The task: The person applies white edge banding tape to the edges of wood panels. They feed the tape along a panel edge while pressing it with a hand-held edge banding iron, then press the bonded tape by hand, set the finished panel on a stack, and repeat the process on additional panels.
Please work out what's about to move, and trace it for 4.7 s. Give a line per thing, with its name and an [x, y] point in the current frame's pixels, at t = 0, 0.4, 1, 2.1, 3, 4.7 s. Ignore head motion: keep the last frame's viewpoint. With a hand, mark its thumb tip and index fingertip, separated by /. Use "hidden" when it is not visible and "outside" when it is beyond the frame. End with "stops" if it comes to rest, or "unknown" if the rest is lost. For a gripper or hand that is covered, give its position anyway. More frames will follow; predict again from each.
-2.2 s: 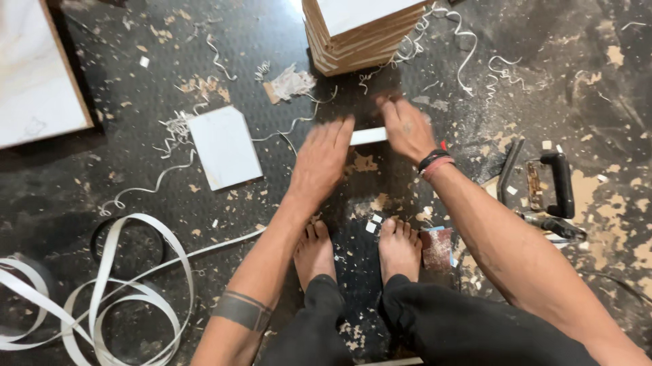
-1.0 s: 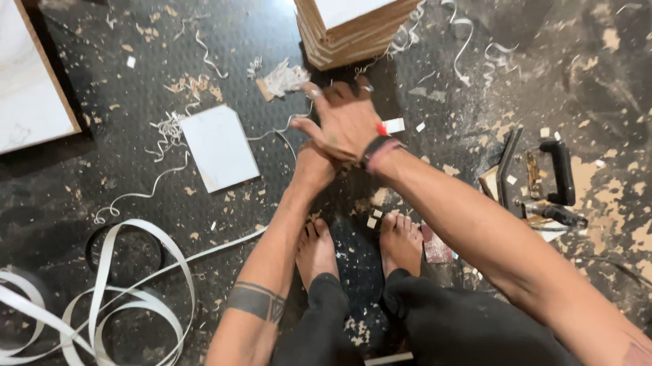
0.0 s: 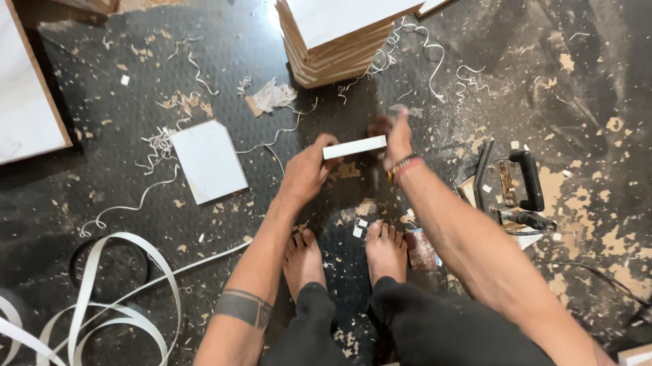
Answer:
white marble-pattern wood panel: [356, 148] [351, 162] [345, 182] [332, 186] [216, 168] [205, 160]
white marble-pattern wood panel: [341, 15] [341, 15] [341, 15] [341, 15] [341, 15] outside
long white edge banding tape: [102, 305] [102, 305] [102, 305] [102, 305] [102, 305] [87, 294]
left hand: [337, 158]/[334, 145] [335, 158]/[330, 144] [319, 153]/[329, 149] [290, 167]/[313, 165] [213, 197]/[204, 195] [304, 203]/[299, 198]
right hand: [406, 98]/[370, 107] [376, 151]/[374, 134] [381, 176]/[377, 149] [354, 192]/[354, 166] [350, 201]/[343, 185] [324, 63]/outside

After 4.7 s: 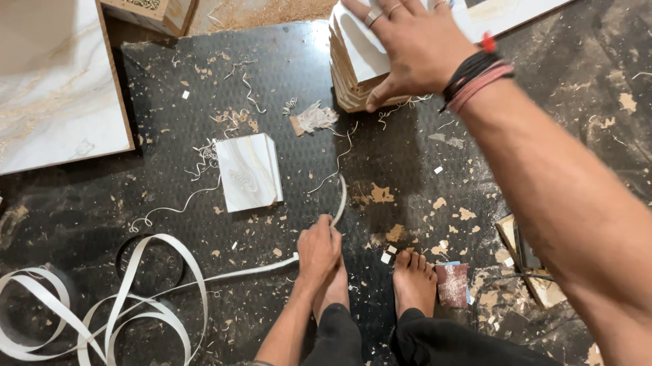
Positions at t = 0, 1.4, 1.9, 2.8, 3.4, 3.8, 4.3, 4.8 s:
white marble-pattern wood panel: [397, 36] [396, 176] [395, 175] [403, 178] [399, 181] [387, 181] [367, 184] [366, 183]
long white edge banding tape: [132, 300] [218, 289] [214, 291] [229, 311] [163, 351] outside outside [86, 356]
black-handled metal iron: [530, 249] [530, 249] [530, 249] [566, 241] [514, 213] [446, 187] [404, 190] [390, 188]
left hand: [334, 226]/[330, 221] [390, 182]/[391, 165] [385, 182]/[383, 166] [386, 181]/[383, 170] [381, 183]/[379, 173] [383, 181]/[379, 171] [367, 184]/[361, 170] [366, 173]/[357, 173]
right hand: [369, 96]/outside [412, 184]/[416, 160] [418, 176]/[414, 164] [573, 204]/[568, 202] [521, 169]/[524, 177] [450, 129]/[466, 124] [408, 130]/[429, 128] [400, 130]/[422, 124]

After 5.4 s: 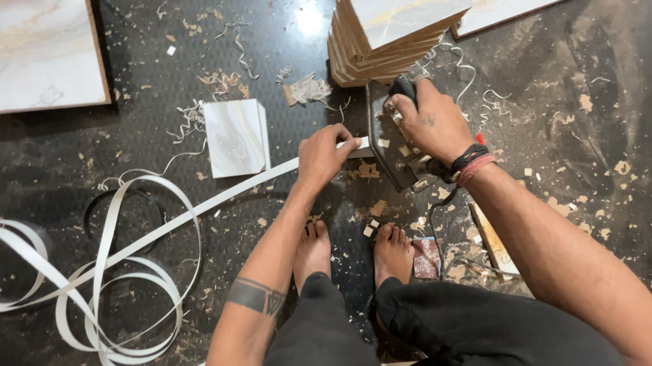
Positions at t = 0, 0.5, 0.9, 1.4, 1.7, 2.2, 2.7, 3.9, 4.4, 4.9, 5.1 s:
white marble-pattern wood panel: [358, 148] [356, 148] [359, 148] [361, 149] [368, 148] [377, 145] [383, 145] [378, 140] stops
long white edge banding tape: [112, 261] [202, 215] [162, 236] [112, 263] [125, 257] [137, 251] [203, 215] [130, 246] [140, 234] [129, 239] [128, 240]
black-handled metal iron: [399, 135] [400, 122] [391, 132] [403, 137] [410, 138] [422, 136] [490, 186] [524, 198] stops
left hand: [360, 140]/[348, 143] [354, 143]/[348, 140] [354, 142]/[354, 135] [360, 150]/[361, 135] [361, 150]/[361, 135] [359, 153]/[369, 139] [366, 144]/[366, 139] [368, 141]/[366, 133] [367, 144]/[366, 135] [368, 145]/[367, 137] [368, 144]/[368, 131]
right hand: [396, 97]/[415, 95] [388, 103]/[405, 101] [386, 99]/[403, 98] [394, 102]/[411, 99] [403, 105]/[418, 108] [415, 104]/[433, 104] [487, 156]/[492, 158] [390, 141]/[391, 131] [372, 88]/[381, 100] [400, 86]/[381, 120] [392, 91]/[388, 123]

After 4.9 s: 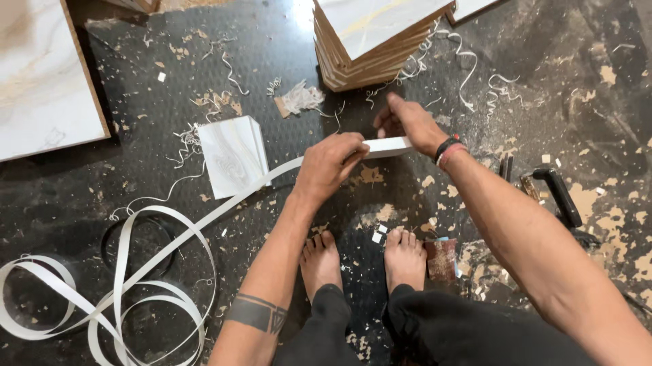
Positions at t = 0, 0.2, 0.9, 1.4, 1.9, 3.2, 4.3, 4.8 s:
white marble-pattern wood panel: [375, 149] [375, 148] [374, 151] [386, 151] [384, 154] [387, 154] [385, 150] [388, 148]
left hand: [364, 155]/[362, 147] [364, 155]/[362, 141] [363, 159]/[362, 147] [359, 167]/[358, 157] [371, 160]/[368, 147] [371, 160]/[368, 146] [370, 155]/[368, 142] [392, 157]/[387, 144]
right hand: [393, 88]/[377, 125] [386, 94]/[386, 126] [361, 112]/[383, 125] [327, 131]/[338, 126] [423, 76]/[388, 90] [437, 129]/[445, 133] [399, 113]/[413, 105] [402, 153]/[402, 135]

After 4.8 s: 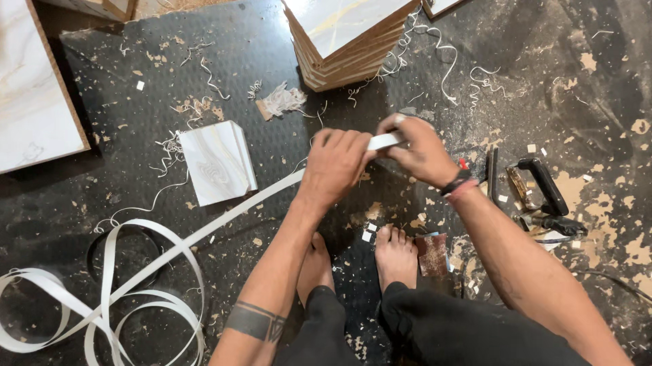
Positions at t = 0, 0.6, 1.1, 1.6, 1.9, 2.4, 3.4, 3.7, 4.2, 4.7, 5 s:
white marble-pattern wood panel: [369, 145] [378, 162] [369, 167] [372, 167] [373, 168] [369, 168] [368, 170] [369, 170] [355, 176] stops
long white edge banding tape: [117, 295] [153, 274] [165, 279] [151, 289] [149, 287] [137, 291] [133, 295] [129, 299] [123, 308] [113, 311] [116, 310]
black-handled metal iron: [527, 189] [527, 189] [527, 189] [502, 198] [447, 188] [435, 182] [428, 171] [410, 170] [387, 177] [393, 176] [378, 176]
left hand: [372, 154]/[366, 141] [376, 168]/[365, 164] [370, 173]/[364, 163] [374, 173]/[366, 168] [373, 174]/[365, 169] [374, 174]/[366, 167] [374, 174]/[364, 171] [374, 173]/[364, 169] [356, 181]/[345, 176] [355, 181]/[347, 174] [348, 183]/[343, 168]
right hand: [383, 150]/[382, 131] [393, 163]/[393, 151] [500, 146]/[505, 150] [501, 169]/[510, 167] [464, 146]/[471, 161] [452, 133]/[462, 153] [438, 125]/[451, 143] [406, 137]/[433, 138] [381, 142]/[407, 140] [393, 135]/[415, 129] [373, 141]/[397, 134]

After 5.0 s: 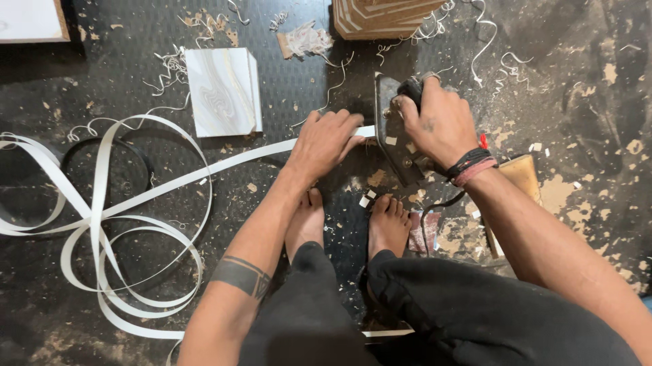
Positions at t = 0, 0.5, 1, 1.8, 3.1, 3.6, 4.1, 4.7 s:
white marble-pattern wood panel: [365, 133] [347, 136] [336, 138] [336, 138] [359, 136] [374, 132] stops
black-handled metal iron: [407, 130] [389, 128] [373, 126] [367, 129] [403, 122] [433, 117] [452, 124] [525, 191]
left hand: [362, 138]/[360, 122] [348, 139]/[340, 129] [333, 136]/[329, 139] [333, 133]/[330, 134] [342, 146]/[336, 120] [350, 142]/[348, 128] [346, 143]/[345, 129] [344, 143]/[341, 128]
right hand: [400, 98]/[425, 96] [383, 100]/[404, 99] [361, 99]/[384, 98] [358, 100]/[382, 96] [393, 92]/[415, 90] [443, 84]/[451, 90] [459, 92]/[462, 93] [521, 158]/[527, 157]

